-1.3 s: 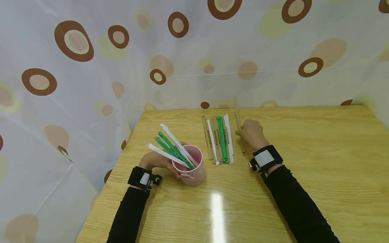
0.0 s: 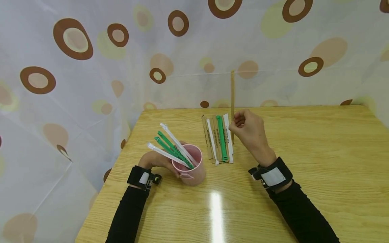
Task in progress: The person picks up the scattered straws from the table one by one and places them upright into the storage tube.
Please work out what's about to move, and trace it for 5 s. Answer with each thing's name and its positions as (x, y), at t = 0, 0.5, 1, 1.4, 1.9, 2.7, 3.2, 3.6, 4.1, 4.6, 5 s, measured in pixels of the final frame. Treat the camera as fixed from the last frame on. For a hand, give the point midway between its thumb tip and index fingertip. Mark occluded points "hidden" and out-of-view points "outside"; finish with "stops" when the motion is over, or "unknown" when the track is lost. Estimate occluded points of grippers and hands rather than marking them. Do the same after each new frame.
brown paper-wrapped straw: (233, 108) (198, 121) (172, 135) (166, 147) (165, 152) stops
white paper-wrapped straw: (229, 134) (229, 134) (229, 134) (229, 134) (229, 134) (229, 134) (229, 134) (230, 133) (232, 129) (230, 118) (232, 110)
right hand: (236, 121) (207, 135) (187, 148) (185, 156) (187, 161) (221, 129) (232, 138) (233, 138) (234, 136) (235, 126) (237, 121)

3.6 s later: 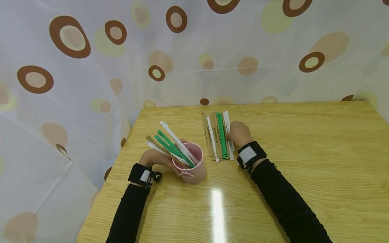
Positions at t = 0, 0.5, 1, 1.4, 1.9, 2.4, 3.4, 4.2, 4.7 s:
white paper-wrapped straw: (230, 131) (232, 127) (230, 116) (232, 107) (231, 107) (229, 107) (183, 133) (184, 143) (184, 143)
right hand: (233, 136) (234, 134) (235, 123) (237, 119) (237, 118) (234, 119) (193, 143) (199, 137) (216, 127)

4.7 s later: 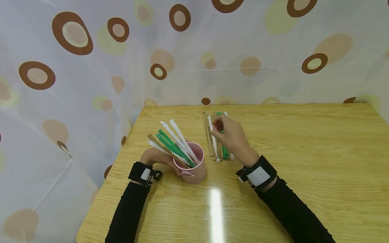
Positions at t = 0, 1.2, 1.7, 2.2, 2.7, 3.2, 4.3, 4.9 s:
white wrapped straw with printed text: (229, 136) (230, 136) (231, 136) (231, 136) (233, 130) (234, 118) (225, 115) (193, 130)
right hand: (218, 127) (233, 135) (233, 136) (233, 137) (235, 134) (238, 124) (231, 127) (199, 134)

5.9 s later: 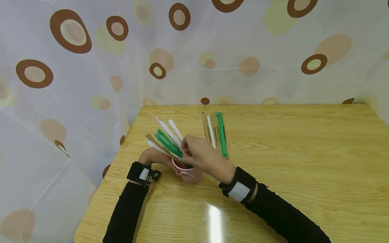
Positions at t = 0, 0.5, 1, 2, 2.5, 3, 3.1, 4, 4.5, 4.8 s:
brown wrapped straw with printed text: (225, 134) (225, 134) (225, 134) (226, 135) (227, 136) (226, 128) (225, 124) (220, 114) stops
right hand: (190, 150) (190, 149) (216, 127) (229, 137) (229, 138) (229, 133) (228, 130) (226, 124) stops

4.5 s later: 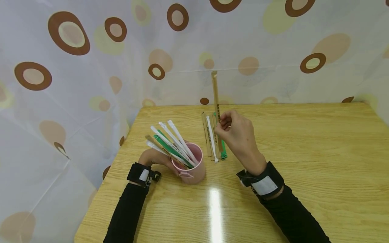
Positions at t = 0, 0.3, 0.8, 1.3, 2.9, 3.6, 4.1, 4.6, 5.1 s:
brown wrapped straw with printed text: (218, 112) (216, 113) (195, 122) (176, 137) (175, 143) stops
green wrapped straw: (222, 140) (222, 140) (222, 140) (222, 140) (222, 140) (223, 135) (225, 135) (228, 131) (222, 115)
right hand: (225, 123) (223, 124) (202, 134) (189, 146) (224, 133) (228, 137) (228, 137) (231, 134) (228, 124)

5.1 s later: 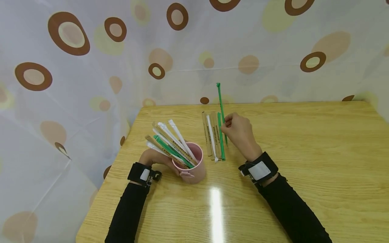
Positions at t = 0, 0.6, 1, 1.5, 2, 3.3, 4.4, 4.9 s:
green wrapped straw: (222, 115) (218, 113) (217, 114) (215, 114) (191, 121) (173, 147) stops
right hand: (228, 124) (223, 124) (222, 125) (220, 126) (198, 134) (193, 147) (226, 137) (226, 136)

